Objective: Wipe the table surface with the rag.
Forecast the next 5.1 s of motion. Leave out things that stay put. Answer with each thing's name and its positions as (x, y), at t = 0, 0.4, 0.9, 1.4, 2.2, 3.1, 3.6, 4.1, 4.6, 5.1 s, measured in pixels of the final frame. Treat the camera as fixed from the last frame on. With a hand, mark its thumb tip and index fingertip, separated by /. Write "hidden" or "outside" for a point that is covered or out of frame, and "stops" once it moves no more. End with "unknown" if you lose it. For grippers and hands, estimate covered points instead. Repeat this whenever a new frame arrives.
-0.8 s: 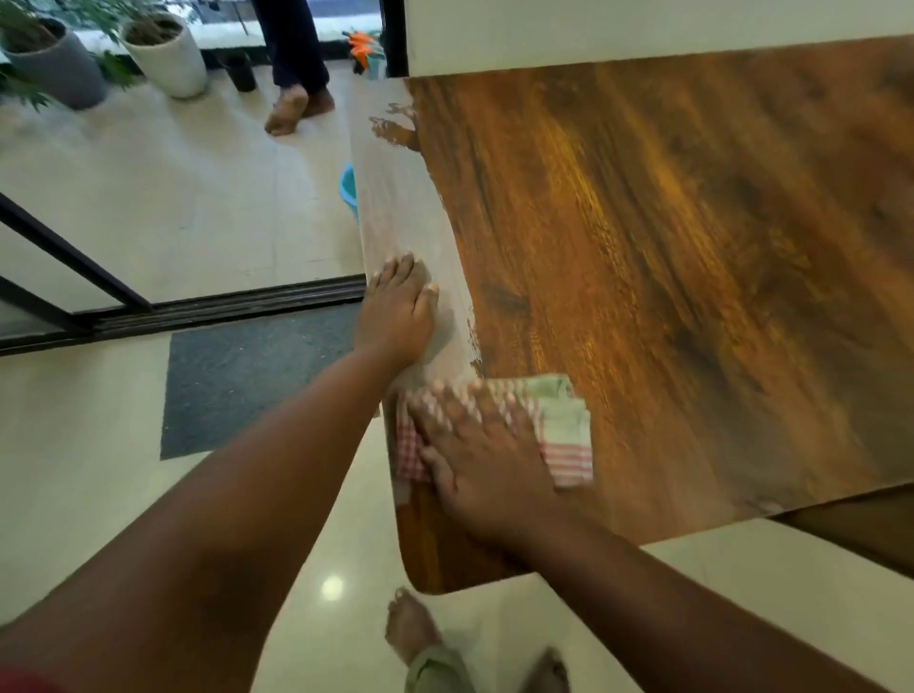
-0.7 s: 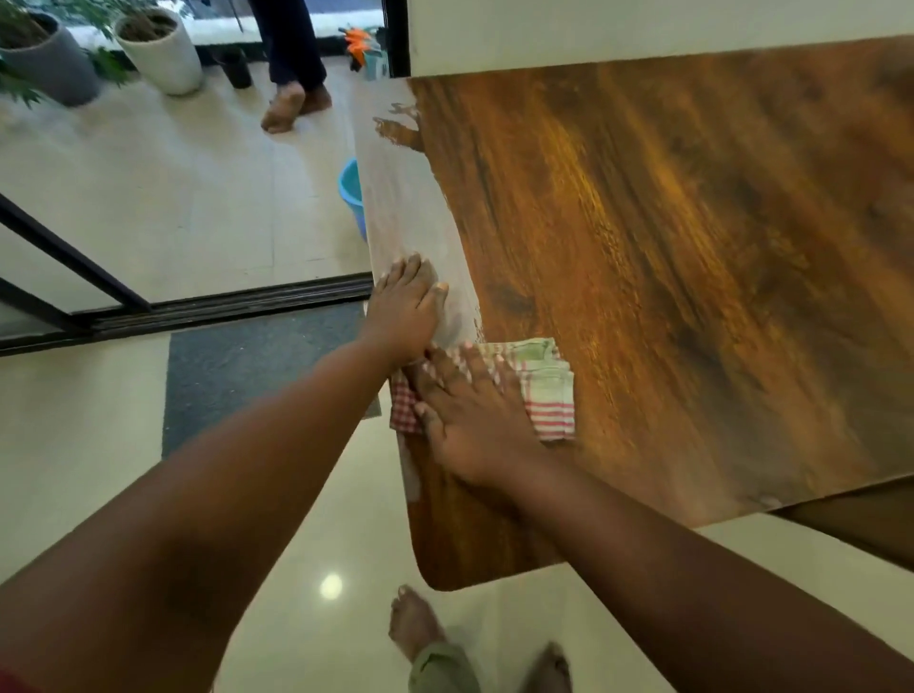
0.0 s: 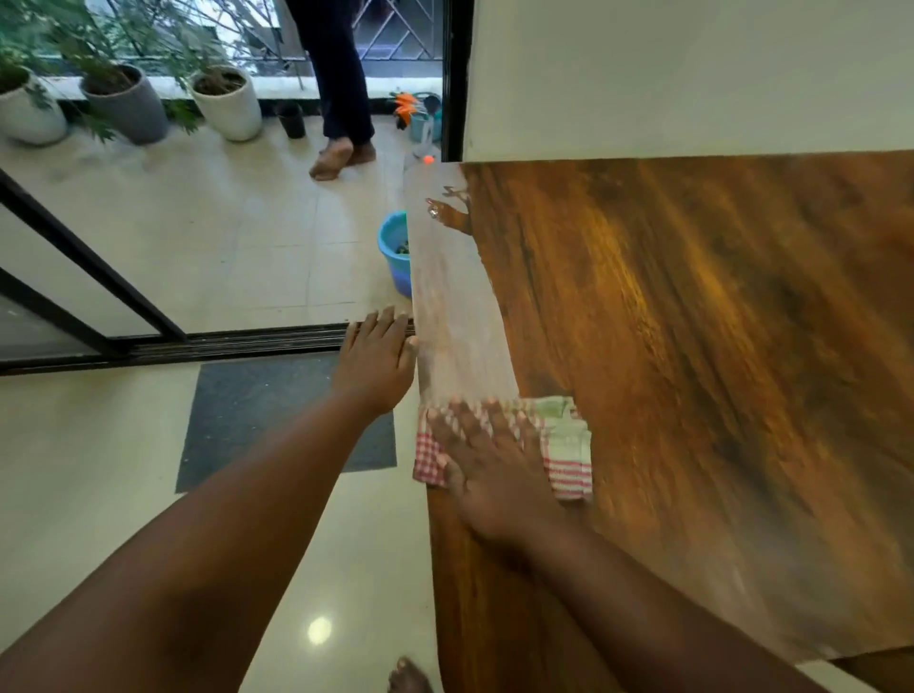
red and green checkered rag: (507, 447) (481, 314) (504, 377) (487, 272) (465, 194) (473, 215) (495, 327) (548, 606) (681, 665) (780, 627)
left hand: (408, 336)/(401, 309) (404, 305)/(385, 284) (393, 308)/(362, 280) (426, 278)/(383, 254) (446, 268)/(420, 231) (439, 274)/(415, 234) (412, 337)/(382, 304) (446, 564)/(416, 503) outside/(523, 607) outside/(684, 619)
right hand: (440, 456)/(432, 405) (423, 318)/(413, 283) (449, 410)/(430, 363) (432, 270)/(426, 237) (420, 199)/(413, 172) (429, 221)/(421, 193) (438, 342)/(427, 303) (467, 654)/(451, 578) outside/(588, 663) (753, 661)/(725, 604)

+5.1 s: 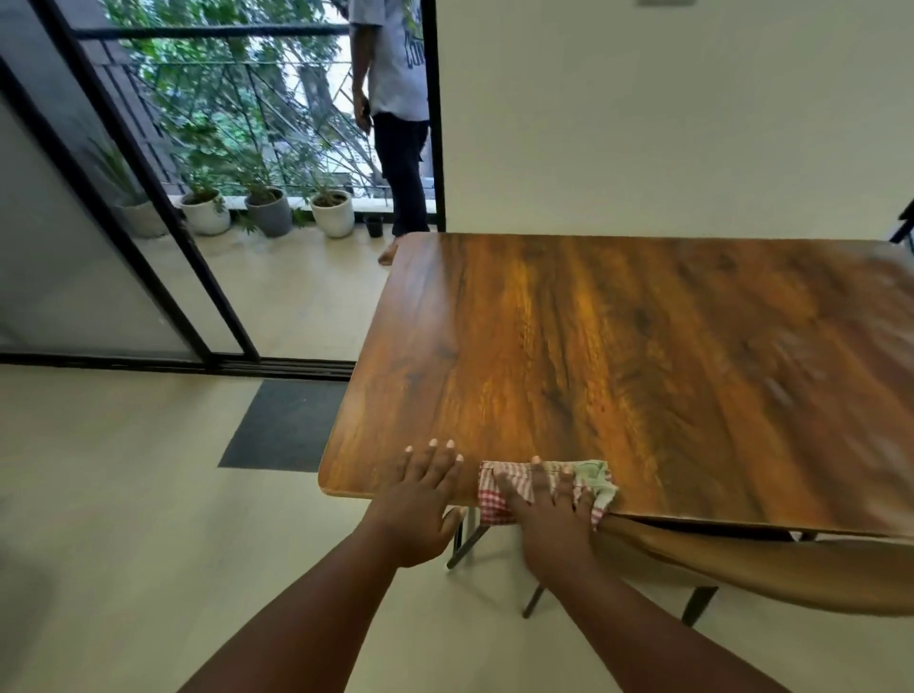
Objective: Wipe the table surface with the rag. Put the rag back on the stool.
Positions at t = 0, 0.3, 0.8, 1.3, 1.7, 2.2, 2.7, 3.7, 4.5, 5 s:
red and green checkered rag: (543, 489) (544, 491) (545, 641) outside outside outside outside outside outside outside
left hand: (461, 501)/(459, 447) (485, 516)/(471, 457) (546, 599)/(519, 515) outside/(688, 686) outside outside outside outside outside outside
right hand: (528, 517)/(502, 461) (538, 526)/(503, 472) (582, 635)/(527, 578) outside outside outside outside outside outside outside

